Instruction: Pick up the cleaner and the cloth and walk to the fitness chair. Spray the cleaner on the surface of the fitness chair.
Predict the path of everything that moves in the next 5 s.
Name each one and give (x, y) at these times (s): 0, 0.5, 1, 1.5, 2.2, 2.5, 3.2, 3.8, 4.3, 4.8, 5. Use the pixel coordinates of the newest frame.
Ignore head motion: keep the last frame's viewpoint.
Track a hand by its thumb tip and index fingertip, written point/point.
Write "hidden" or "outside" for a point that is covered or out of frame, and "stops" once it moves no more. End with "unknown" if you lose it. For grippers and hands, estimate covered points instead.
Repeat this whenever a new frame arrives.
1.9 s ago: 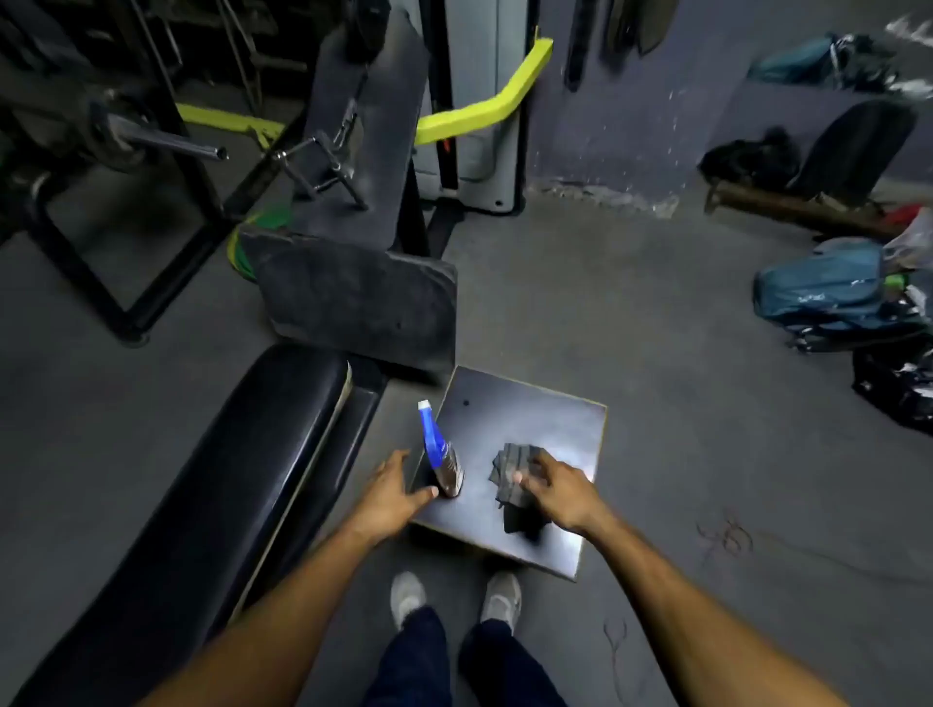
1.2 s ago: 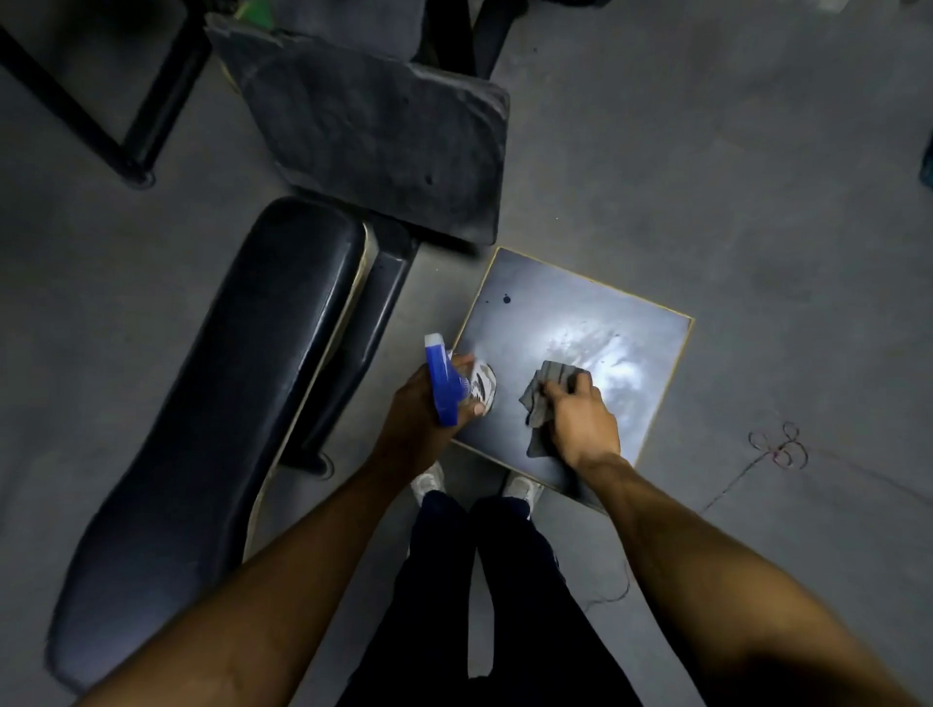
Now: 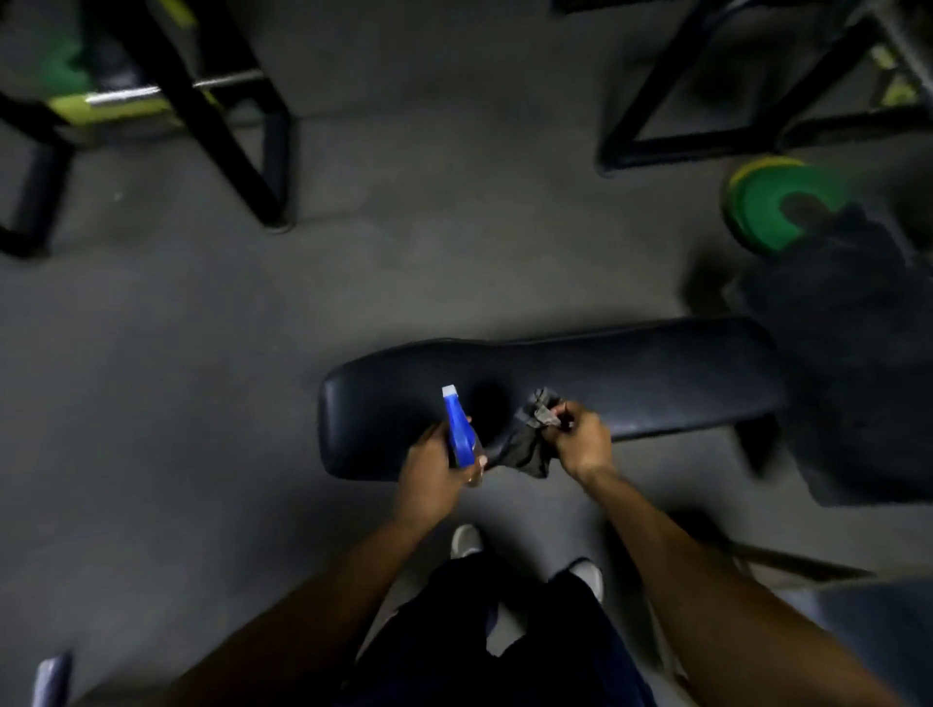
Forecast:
spray bottle with blue nozzle: (465, 442) (359, 432) (351, 418) (452, 377) (748, 423) (826, 430) (753, 444) (738, 402) (746, 412) (723, 443) (716, 436)
gray plaid cloth: (528, 433) (430, 415) (415, 412) stops
left hand: (487, 463)/(471, 425) (383, 440)/(377, 443) (372, 431)/(367, 426) (464, 381)/(466, 369) (734, 466)/(723, 423) (780, 466)/(787, 423) (707, 387)/(704, 360) stops
right hand: (546, 429)/(549, 425) (432, 398)/(428, 394) (423, 414)/(420, 405) (444, 392)/(452, 343) (786, 370)/(771, 355) (840, 381)/(850, 368) (764, 406)/(758, 412) (740, 371)/(738, 384) (757, 390)/(751, 401) (731, 424)/(734, 430) (721, 413)/(722, 420)

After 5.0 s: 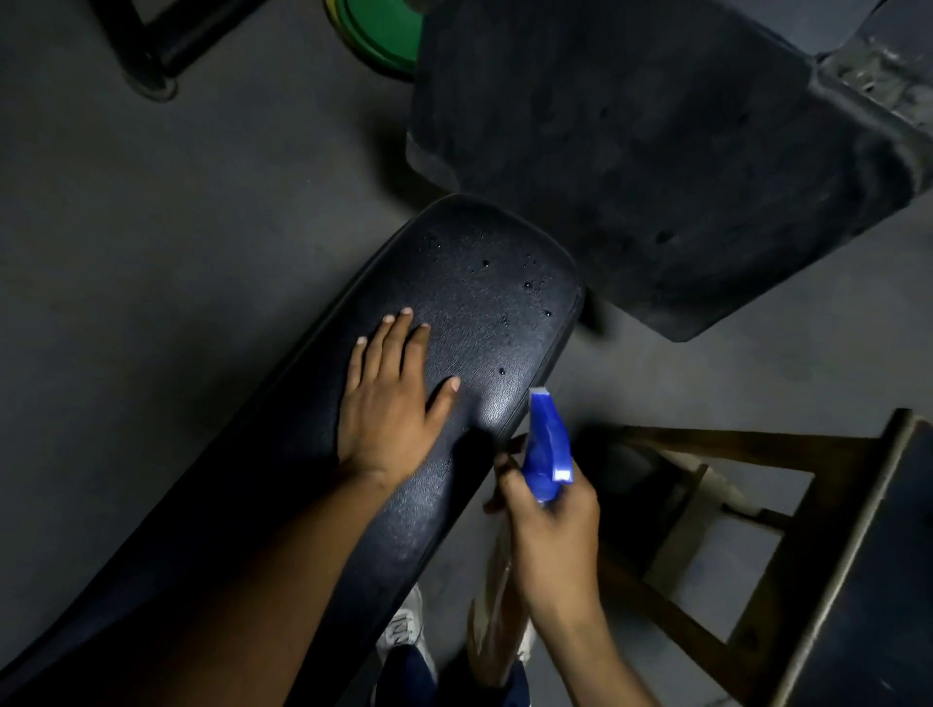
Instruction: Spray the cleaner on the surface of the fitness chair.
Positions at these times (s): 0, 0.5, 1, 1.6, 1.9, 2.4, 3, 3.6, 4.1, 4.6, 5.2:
spray bottle with blue nozzle: (520, 547) (451, 602) (517, 655) (448, 684) (417, 680) outside outside outside outside outside outside
left hand: (449, 378)/(416, 328) (376, 437)/(331, 373) (379, 435)/(333, 372) (343, 504)/(301, 435) (334, 541)/(287, 475) (334, 567)/(276, 503) (301, 633)/(213, 573) (298, 645)/(216, 589) outside/(141, 653) outside outside
right hand: (500, 461)/(510, 469) (404, 519)/(416, 532) (484, 560)/(499, 589) (391, 604)/(409, 592) (353, 624)/(373, 618) (428, 682)/(455, 662) outside/(437, 695) outside outside outside outside

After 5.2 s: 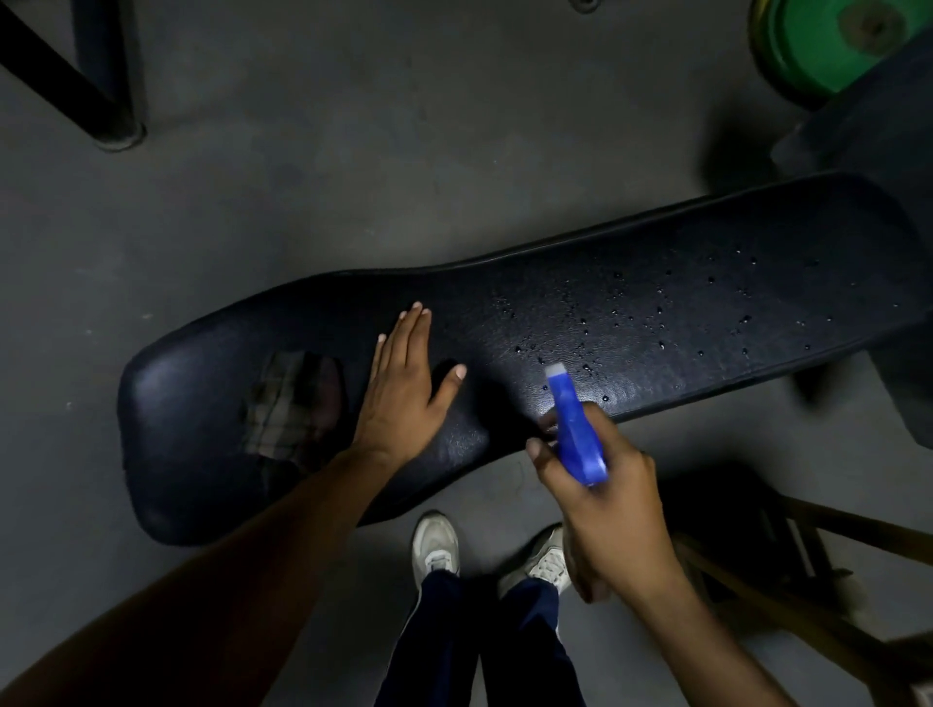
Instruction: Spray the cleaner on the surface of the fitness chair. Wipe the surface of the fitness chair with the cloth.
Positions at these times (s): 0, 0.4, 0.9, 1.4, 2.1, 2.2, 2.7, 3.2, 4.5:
spray bottle with blue nozzle: (583, 488) (504, 344) (495, 322) (482, 326) stops
gray plaid cloth: (294, 408) (294, 408) (312, 400) (347, 417) (608, 478) (658, 475) (838, 436) (885, 339) (879, 269)
left hand: (457, 366)/(421, 312) (399, 377)/(358, 324) (327, 403)/(279, 355) (341, 429)/(336, 374) (630, 506)/(632, 428) (690, 484)/(663, 412) (867, 440)/(860, 403) (897, 326)/(879, 294) (806, 237)/(795, 186)
right hand: (529, 447)/(547, 437) (444, 310)/(465, 282) (432, 351)/(479, 276) (478, 414)/(530, 351) (648, 458)/(626, 460) (715, 456)/(694, 455) (921, 442)/(909, 422) outside (886, 255)/(917, 237)

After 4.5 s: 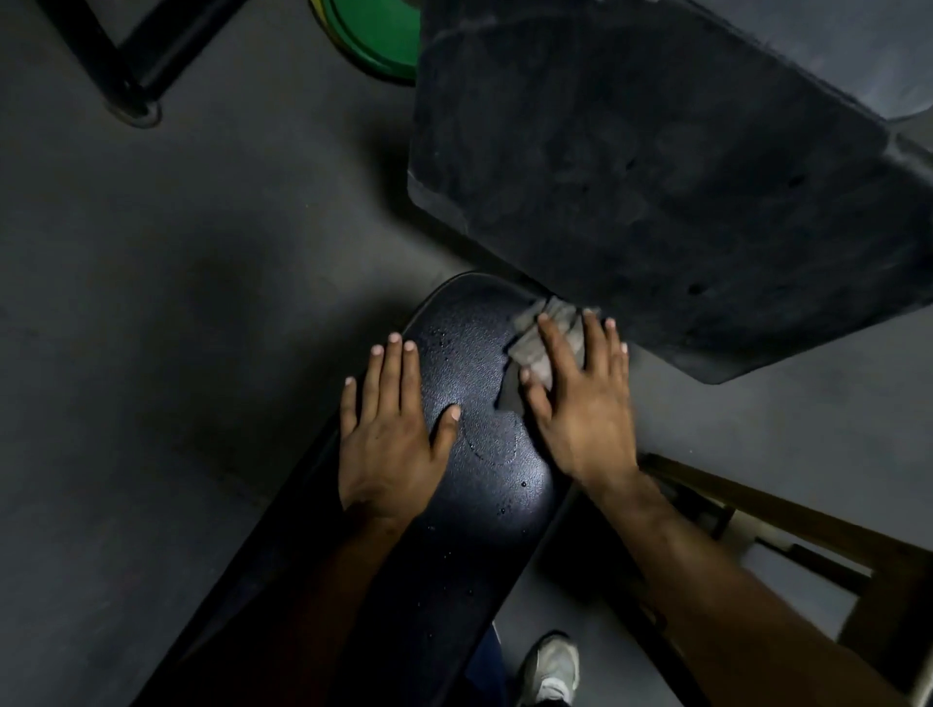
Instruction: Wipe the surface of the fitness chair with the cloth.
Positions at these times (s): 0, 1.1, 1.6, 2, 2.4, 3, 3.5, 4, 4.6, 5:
gray plaid cloth: (547, 350) (476, 396) (418, 340) (478, 384) (407, 431) (359, 414) (424, 446) (449, 547) (463, 597) (434, 574)
left hand: (448, 406)/(402, 349) (400, 442)/(350, 394) (405, 457)/(349, 414) (403, 461)/(345, 409) (376, 487)/(328, 430) (328, 556)/(273, 511) (325, 563)/(268, 523) (325, 565)/(269, 527) (375, 646)/(308, 605) (372, 666)/(310, 618)
right hand: (530, 370)/(547, 319) (475, 430)/(459, 373) (405, 371)/(401, 315) (474, 412)/(473, 354) (392, 461)/(384, 398) (340, 443)/(339, 387) (414, 468)/(408, 409) (443, 582)/(417, 518) (454, 624)/(427, 565) (424, 599)/(414, 533)

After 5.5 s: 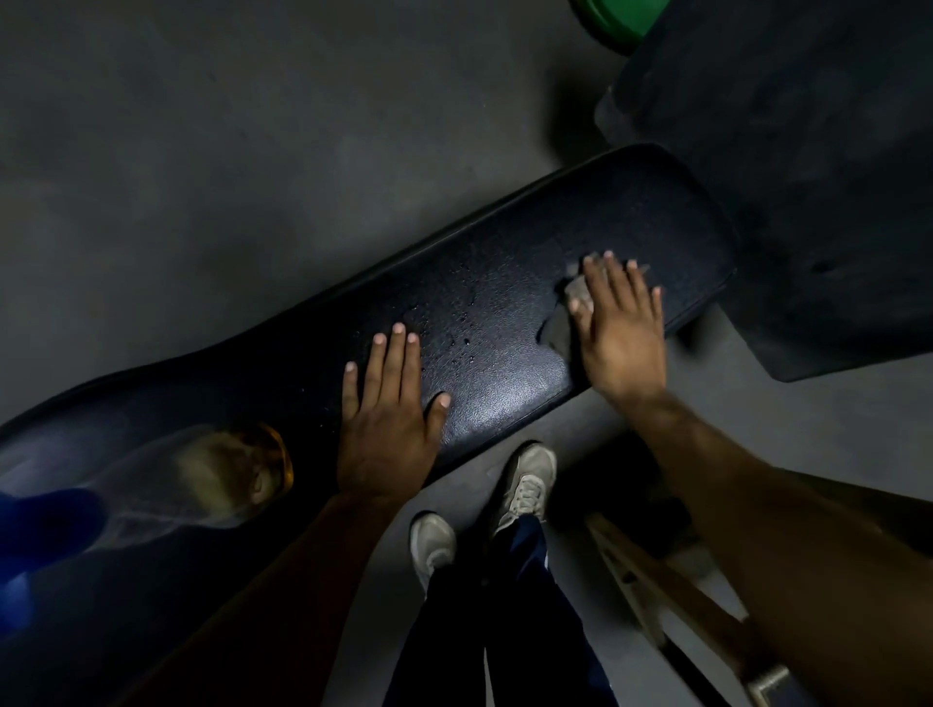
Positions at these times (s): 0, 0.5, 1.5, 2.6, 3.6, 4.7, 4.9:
gray plaid cloth: (586, 306) (506, 341) (483, 291) (411, 374) (400, 417) (552, 314) (500, 375)
left hand: (439, 393)/(403, 338) (438, 392)/(402, 338) (423, 428)/(375, 381) (408, 490)/(361, 440) (384, 472)/(331, 434) (404, 408)/(353, 363) (403, 408)/(352, 364)
right hand: (577, 301)/(592, 261) (496, 351)/(489, 301) (469, 298)/(467, 253) (407, 392)/(380, 348) (390, 451)/(375, 390) (532, 322)/(548, 273) (491, 391)/(478, 340)

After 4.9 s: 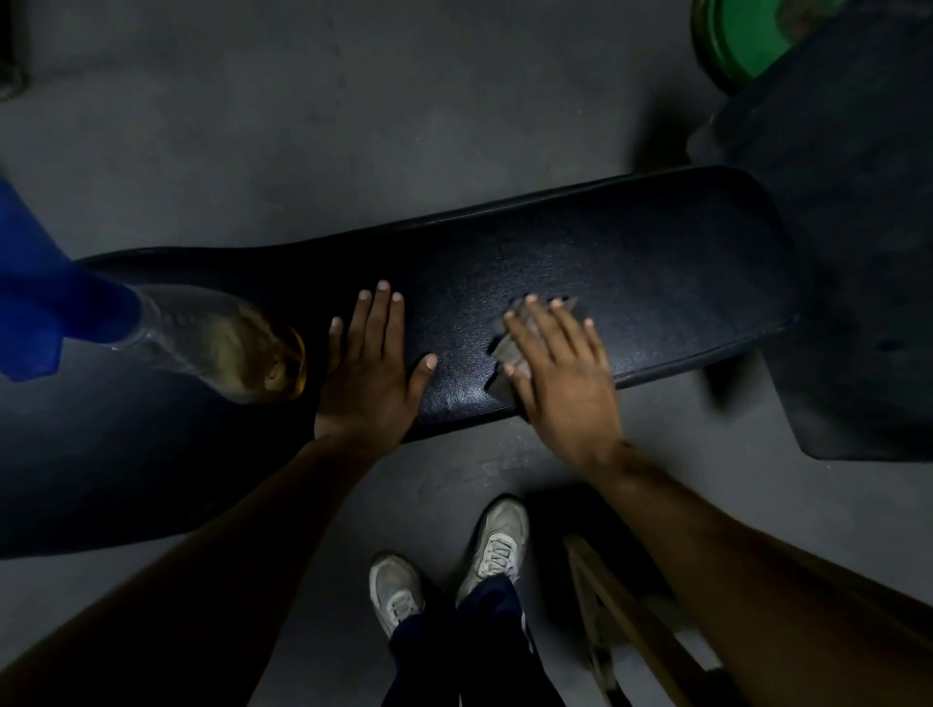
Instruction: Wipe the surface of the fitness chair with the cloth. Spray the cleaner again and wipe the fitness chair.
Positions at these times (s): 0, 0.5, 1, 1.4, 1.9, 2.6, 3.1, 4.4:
spray bottle with blue nozzle: (153, 324) (153, 324) (153, 324) (153, 324) (142, 320) (221, 492) (399, 610) (294, 528)
gray plaid cloth: (529, 347) (480, 334) (461, 348) (483, 331) stops
left hand: (426, 355)/(390, 299) (424, 369)/(390, 308) (341, 483)/(309, 417) (221, 437)/(178, 386) (191, 415)/(138, 371) (190, 417)/(142, 373) (193, 417)/(145, 373) (146, 432)/(90, 383)
right hand: (516, 362)/(517, 310) (479, 341)/(473, 295) (474, 353)/(461, 309) (351, 357)/(367, 271) (104, 354)/(179, 214) (176, 472)/(243, 415) (361, 566)/(378, 567) (247, 504)/(262, 467)

